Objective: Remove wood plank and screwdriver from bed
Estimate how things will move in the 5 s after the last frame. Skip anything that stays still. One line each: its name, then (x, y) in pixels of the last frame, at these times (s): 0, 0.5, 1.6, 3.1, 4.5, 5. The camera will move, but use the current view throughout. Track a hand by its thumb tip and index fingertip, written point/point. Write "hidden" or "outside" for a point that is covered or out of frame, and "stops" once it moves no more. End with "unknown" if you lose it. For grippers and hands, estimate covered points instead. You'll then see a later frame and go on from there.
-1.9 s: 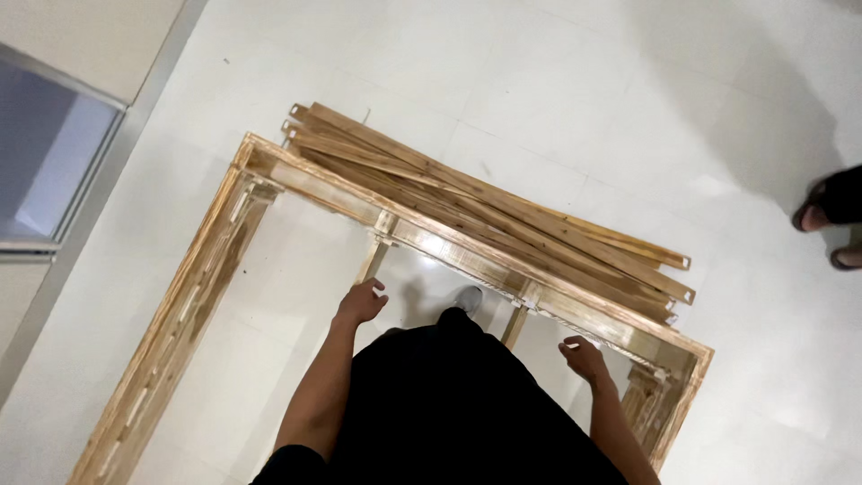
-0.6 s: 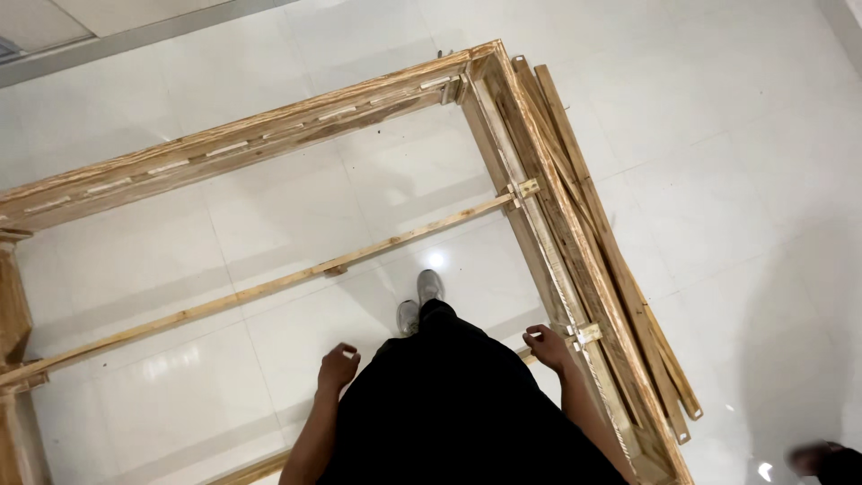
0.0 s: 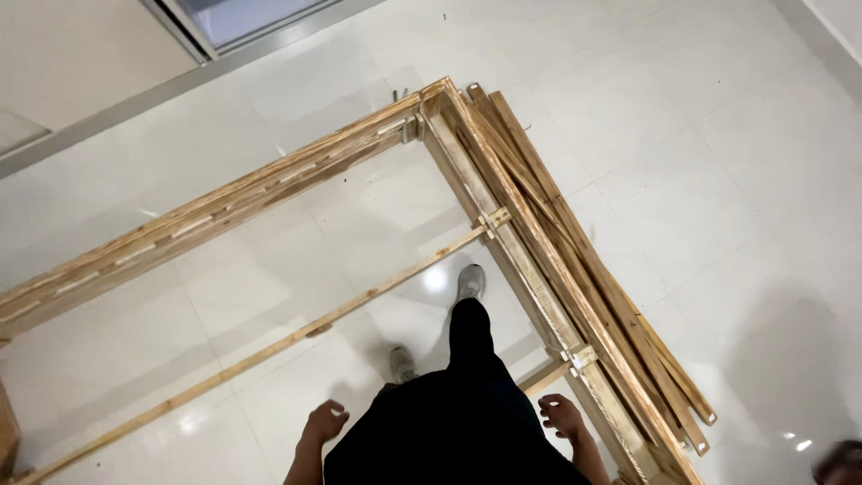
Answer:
left hand: (349, 411)/(344, 411) (416, 207)/(407, 205) (306, 20)/(303, 25) outside outside outside
right hand: (542, 399)/(541, 404) (615, 267)/(615, 268) (449, 12)/(456, 18) (435, 38)/(433, 55) outside outside

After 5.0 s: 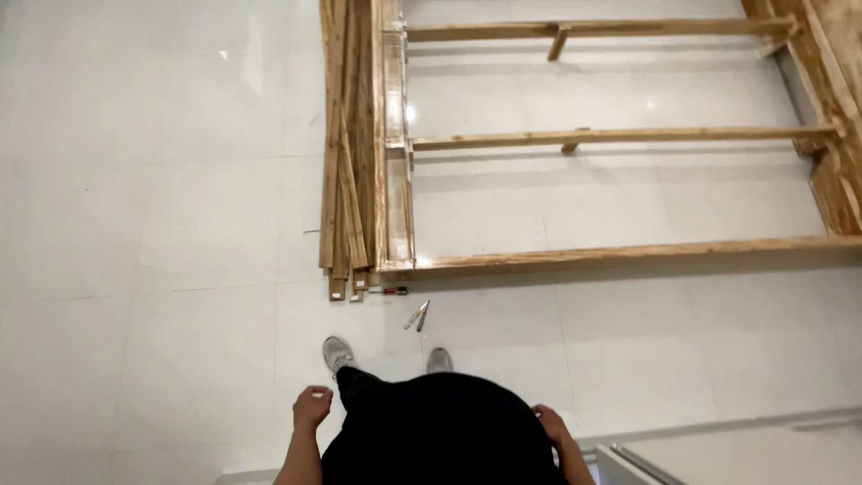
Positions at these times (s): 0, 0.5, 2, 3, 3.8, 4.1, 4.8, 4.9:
yellow and clear screwdriver: (415, 317) (415, 317) (415, 317) (417, 321) (433, 319) (442, 291) (651, 221) (651, 224)
left hand: (332, 388)/(330, 392) (356, 349)/(353, 349) (412, 352)/(410, 352) (417, 328)/(413, 322) (417, 260)/(419, 258) (441, 256)/(446, 261) (649, 175)/(643, 188) (653, 176)/(648, 187)
right hand: (529, 418)/(526, 415) (554, 415)/(548, 406) (453, 366)/(453, 367) (425, 340)/(428, 341) (421, 340)/(428, 331) (431, 314)/(438, 309) (670, 258)/(630, 275) (664, 260)/(630, 270)

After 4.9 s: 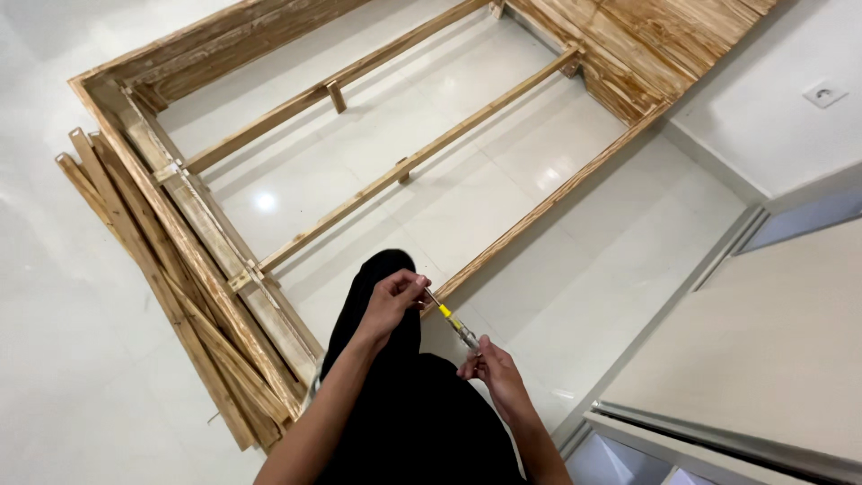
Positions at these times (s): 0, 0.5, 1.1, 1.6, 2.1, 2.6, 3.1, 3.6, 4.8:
yellow and clear screwdriver: (451, 319) (460, 226) (419, 53) outside outside outside outside outside outside
left hand: (425, 279)/(428, 287) (444, 199)/(446, 203) (402, 28)/(409, 38) outside outside outside outside outside outside
right hand: (483, 337)/(466, 359) (490, 258)/(474, 271) (445, 100)/(444, 104) (473, 13)/(479, 12) outside outside outside outside outside

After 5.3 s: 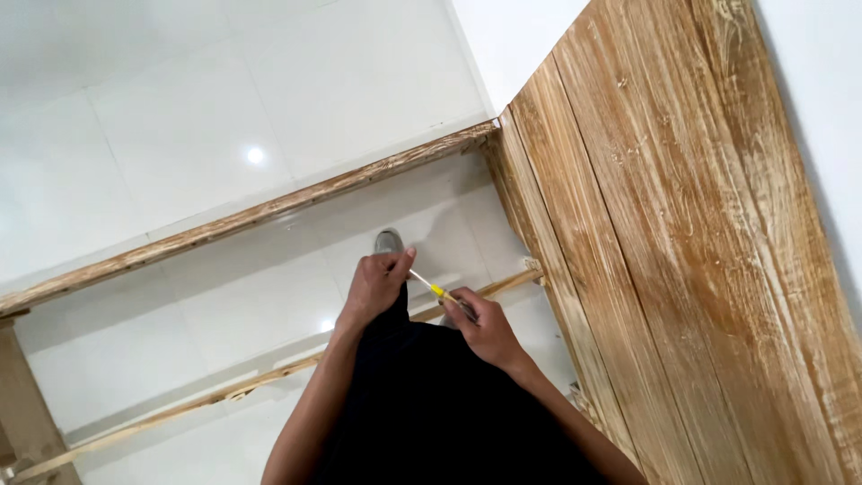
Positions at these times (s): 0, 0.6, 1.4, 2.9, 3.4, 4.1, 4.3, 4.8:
yellow and clear screwdriver: (439, 291) (391, 189) (488, 230) (560, 406) (513, 339) (494, 304) stops
long wooden support beam with short leg: (238, 388) (238, 388) (238, 388) (238, 388) (238, 388) (467, 302) stops
left hand: (412, 252)/(404, 280) (377, 164)/(372, 192) (490, 198)/(466, 218) (521, 405)/(520, 391) (503, 343)/(505, 338) (499, 295)/(497, 285) stops
right hand: (443, 302)/(440, 303) (394, 204)/(397, 212) (480, 235)/(477, 233) (581, 393)/(576, 391) (525, 332)/(529, 334) (525, 285)/(513, 273) (528, 282)/(521, 268) (524, 271)/(515, 258)

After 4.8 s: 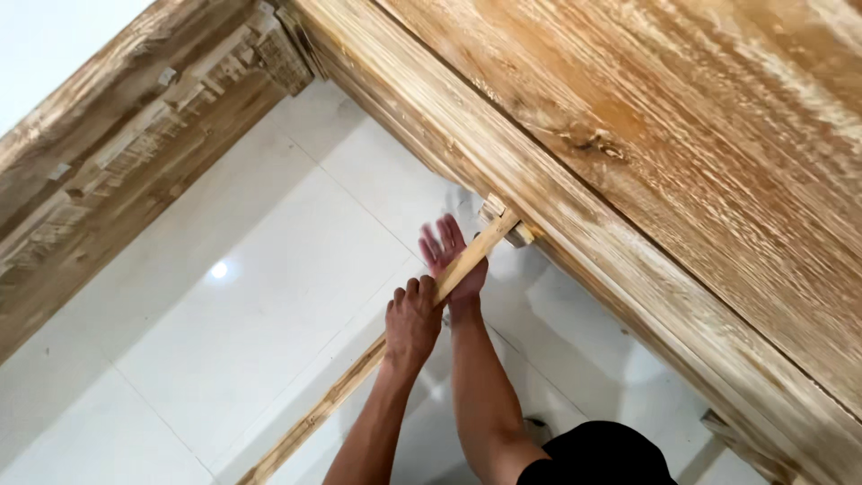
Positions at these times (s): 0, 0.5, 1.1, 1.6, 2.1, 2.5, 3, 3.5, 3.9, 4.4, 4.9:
long wooden support beam with short leg: (370, 358) (361, 368) (351, 385) (371, 435) (366, 448) outside outside outside outside hidden outside
left hand: (443, 308)/(427, 294) (441, 309)/(426, 289) (447, 313)/(431, 287) (489, 358)/(468, 333) (493, 352)/(473, 329) (473, 356)/(453, 325) outside unknown
right hand: (480, 233)/(450, 216) (469, 256)/(449, 237) (468, 254)/(441, 229) (512, 296)/(502, 298) (518, 297)/(506, 286) (564, 303)/(558, 293) outside unknown

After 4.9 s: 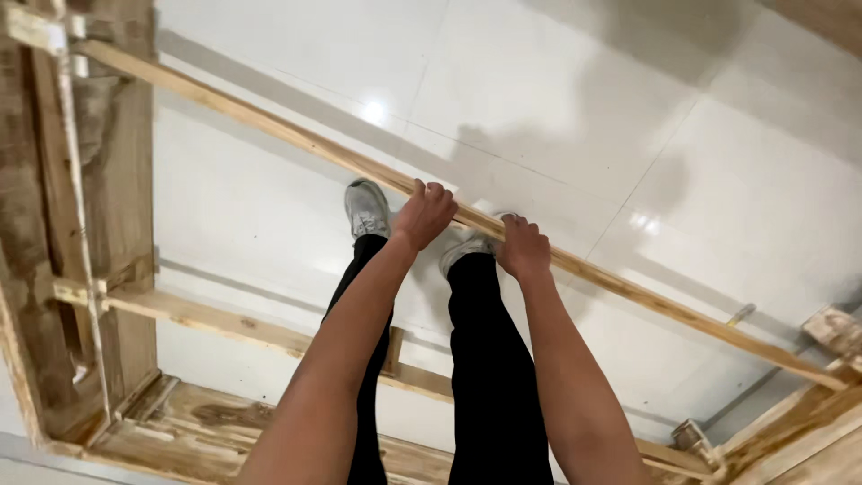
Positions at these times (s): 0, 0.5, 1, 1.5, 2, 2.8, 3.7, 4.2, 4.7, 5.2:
long wooden support beam with short leg: (471, 218) (461, 221) (444, 280) outside outside hidden outside outside outside outside
left hand: (427, 221)/(444, 205) (423, 209)/(435, 203) (393, 252)/(415, 247) (352, 387)/(374, 392) outside unknown
right hand: (499, 246)/(505, 222) (499, 249)/(495, 236) (488, 314)/(488, 296) outside outside unknown

